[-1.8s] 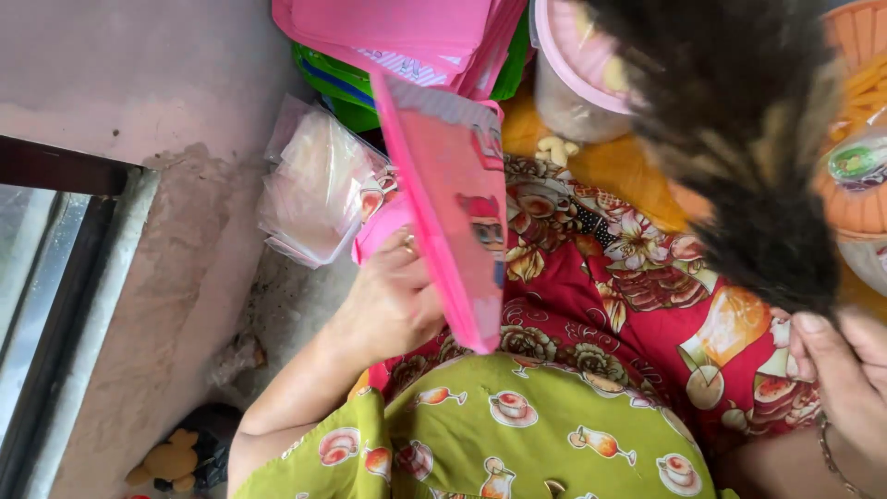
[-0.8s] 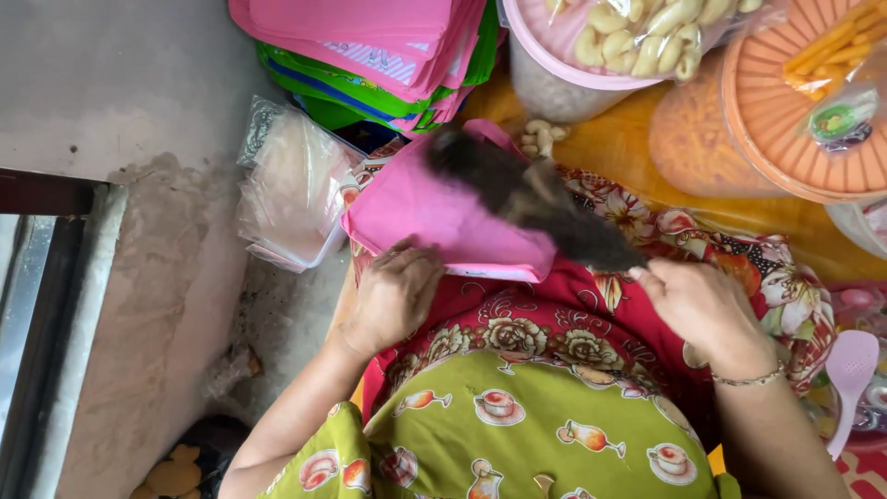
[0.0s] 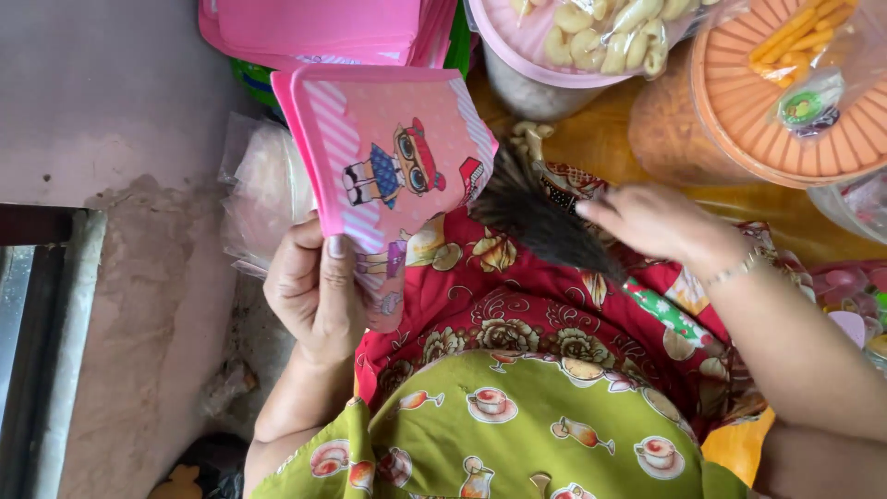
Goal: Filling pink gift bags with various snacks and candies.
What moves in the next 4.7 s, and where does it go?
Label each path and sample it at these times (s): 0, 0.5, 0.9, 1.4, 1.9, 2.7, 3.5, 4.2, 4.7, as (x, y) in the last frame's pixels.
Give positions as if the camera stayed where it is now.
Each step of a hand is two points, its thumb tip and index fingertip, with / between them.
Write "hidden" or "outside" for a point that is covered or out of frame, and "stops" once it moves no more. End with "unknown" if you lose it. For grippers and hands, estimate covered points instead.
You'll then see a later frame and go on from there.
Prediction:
pink cartoon gift bag: (388, 173) (460, 216) (468, 205) (462, 210) (519, 183) (559, 151) (577, 187) (621, 234) (609, 171)
small packet of macaroni snacks: (529, 137) (540, 135) (592, 145) (770, 60) (821, 61) stops
left hand: (339, 237)/(360, 236) (405, 254)/(416, 256) (424, 245)/(438, 246) (414, 251)/(423, 247) (422, 234)/(438, 228) (621, 224)/(574, 164) (516, 156)/(523, 167) (599, 264)/(588, 210) (541, 175)/(558, 149)
right hand: (580, 202)/(607, 207) (536, 155)/(550, 152) (600, 161)/(611, 145) (777, 84)/(814, 40) (655, 144)/(624, 158) (612, 157)/(595, 159) (636, 196)/(632, 192) (646, 115)/(636, 107) (660, 132)/(776, 68)

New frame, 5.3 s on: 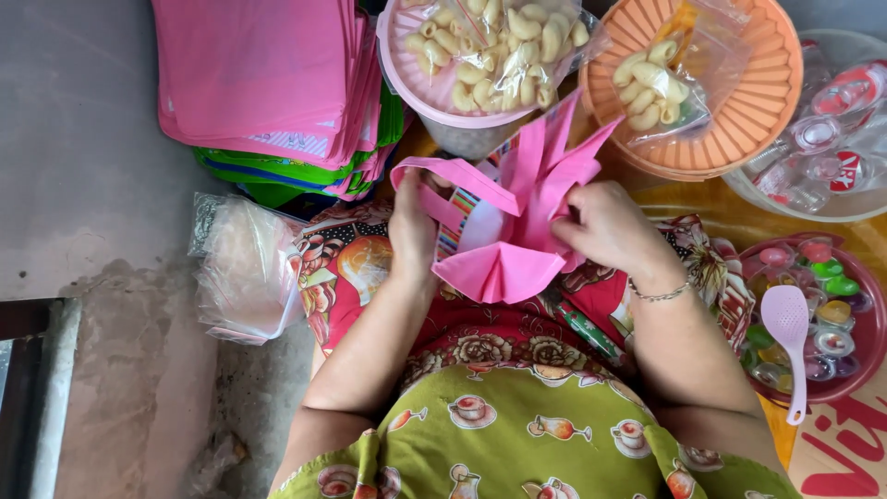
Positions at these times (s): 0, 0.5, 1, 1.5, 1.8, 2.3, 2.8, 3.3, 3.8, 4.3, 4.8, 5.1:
pink cartoon gift bag: (513, 208) (523, 212) (516, 261) (485, 232) (446, 220) (437, 214) (411, 188) (500, 106) (581, 70) (595, 71) (575, 76) (543, 103)
feather duster: (557, 302) (557, 302) (557, 302) (557, 302) (557, 302) (547, 258) (740, 238) (632, 232) (579, 279) (706, 195) (564, 254) (585, 290)
left hand: (402, 169)/(437, 184) (382, 191)/(280, 168) (485, 188)/(489, 153) (450, 176)/(439, 157) (402, 176)/(384, 158) (391, 161)/(384, 144) (353, 123)/(339, 91) (481, 127)/(465, 60) (633, 186)/(601, 198) (599, 223)/(573, 220) (563, 206)/(530, 204) (524, 195)/(510, 189)
right hand: (543, 229)/(567, 231) (596, 224)/(585, 213) (601, 212)/(592, 192) (510, 291)/(545, 274) (587, 245)/(599, 254) (584, 308)/(592, 297) (782, 398)/(745, 389) (660, 315)/(648, 329) (599, 320)/(605, 321) (660, 275)/(646, 288) (608, 307)/(609, 299) (603, 321)/(608, 315)

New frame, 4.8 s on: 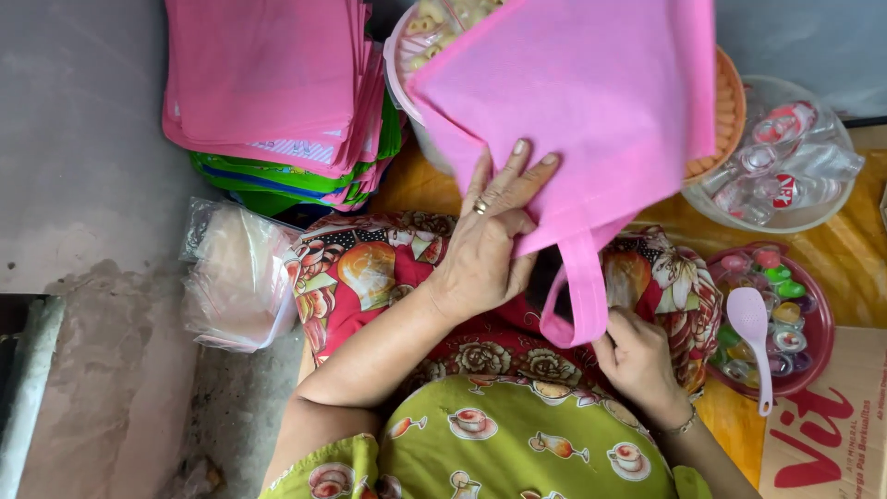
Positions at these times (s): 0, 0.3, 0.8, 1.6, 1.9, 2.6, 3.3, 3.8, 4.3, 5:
pink cartoon gift bag: (568, 111) (541, 135) (524, 159) (374, 190) (351, 192) (371, 204) (522, 124) (485, 147) (408, 232) (457, 256)
feather duster: (552, 274) (570, 310) (614, 281) (585, 330) (642, 312) (537, 214) hidden hidden (612, 312) (612, 312)
left hand: (557, 229)/(526, 227) (523, 219)/(510, 213) (500, 207)/(499, 194) (260, 124)/(245, 123) (265, 136)/(256, 113) (343, 118)/(334, 147) (435, 214)/(423, 200) (442, 226)/(452, 180) (448, 160)/(450, 171) (484, 235)/(497, 161)
right hand: (593, 325)/(594, 318) (588, 339)/(593, 334) (622, 327)/(623, 319) (717, 420)/(707, 393) (766, 396)/(758, 374) (534, 291)/(548, 249) (562, 178)/(566, 169) (595, 150)/(584, 128) (460, 330)/(481, 224) (571, 129)/(561, 110)

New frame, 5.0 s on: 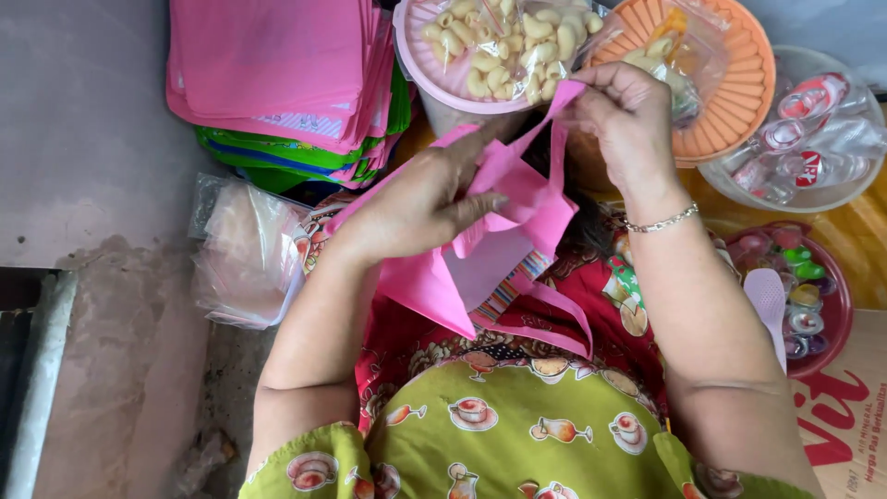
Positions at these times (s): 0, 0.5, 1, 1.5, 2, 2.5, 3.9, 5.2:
pink cartoon gift bag: (464, 229) (479, 243) (537, 251) (532, 245) (533, 242) (514, 238) (505, 244) (484, 235)
small packet of macaroni snacks: (658, 67) (658, 67) (658, 67) (644, 85) (671, 87) (617, 221) (471, 205) (471, 205)
packet of jelly cups: (686, 101) (686, 101) (686, 101) (686, 101) (686, 101) (686, 101) (676, 111) (458, 247)
left hand: (492, 204)/(508, 127) (428, 110)/(460, 90) (517, 213)/(501, 192) (474, 193)/(506, 164) (473, 202)/(484, 186) (467, 224)/(503, 148) (450, 244)/(489, 137) (417, 250)/(443, 150)
right hand: (584, 98)/(575, 77) (548, 198)/(553, 205) (564, 185)/(553, 168) (668, 155)/(665, 103) (684, 128)/(694, 110) (681, 250)/(674, 233) (663, 117)/(692, 83) (496, 287)/(467, 270)

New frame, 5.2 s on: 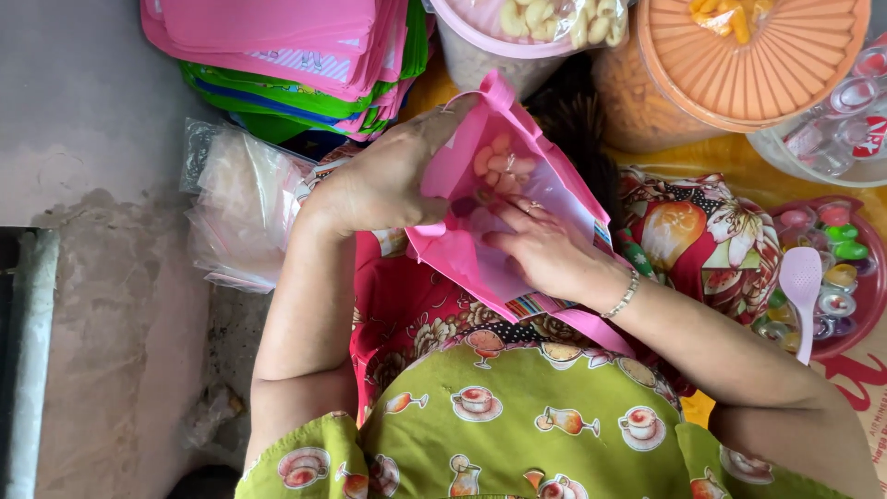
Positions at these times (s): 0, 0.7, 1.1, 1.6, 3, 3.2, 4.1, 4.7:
pink cartoon gift bag: (510, 201) (503, 204) (494, 201) (477, 194) (476, 178) (510, 156) (878, 26) (871, 54)
packet of orange snack sticks: (728, 14) outside outside (444, 183) outside stops
left hand: (433, 215)/(469, 100) (428, 215)/(452, 101) (421, 215)/(441, 95) (428, 208)/(429, 84) (400, 196)/(404, 107) (411, 180)/(420, 81) (767, 47)/outside (760, 89)/outside
right hand: (516, 257)/(486, 237) outside outside (469, 208)/(472, 184) (573, 179)/(572, 171) (627, 134)/(620, 109) outside (785, 91)/(780, 66)

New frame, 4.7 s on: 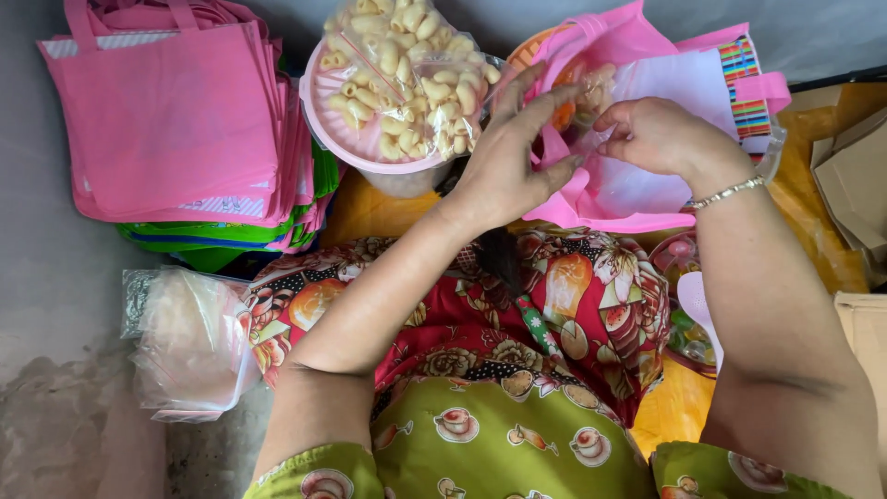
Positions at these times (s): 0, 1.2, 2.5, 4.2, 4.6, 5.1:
pink cartoon gift bag: (644, 125) (616, 122) (626, 136) (613, 132) stops
small Vit water bottle: (677, 181) (677, 181) (759, 157) (797, 130) hidden hidden
left hand: (570, 167)/(575, 89) (526, 192)/(477, 158) (562, 160)/(500, 139) (561, 204)/(560, 199) (568, 196)/(569, 191) (551, 181)/(515, 122)
right hand: (611, 151)/(603, 133) (570, 82)/(579, 19) (745, 178)/(777, 170) (856, 147)/(847, 136) (591, 151)/(597, 156) (580, 137)/(577, 131)

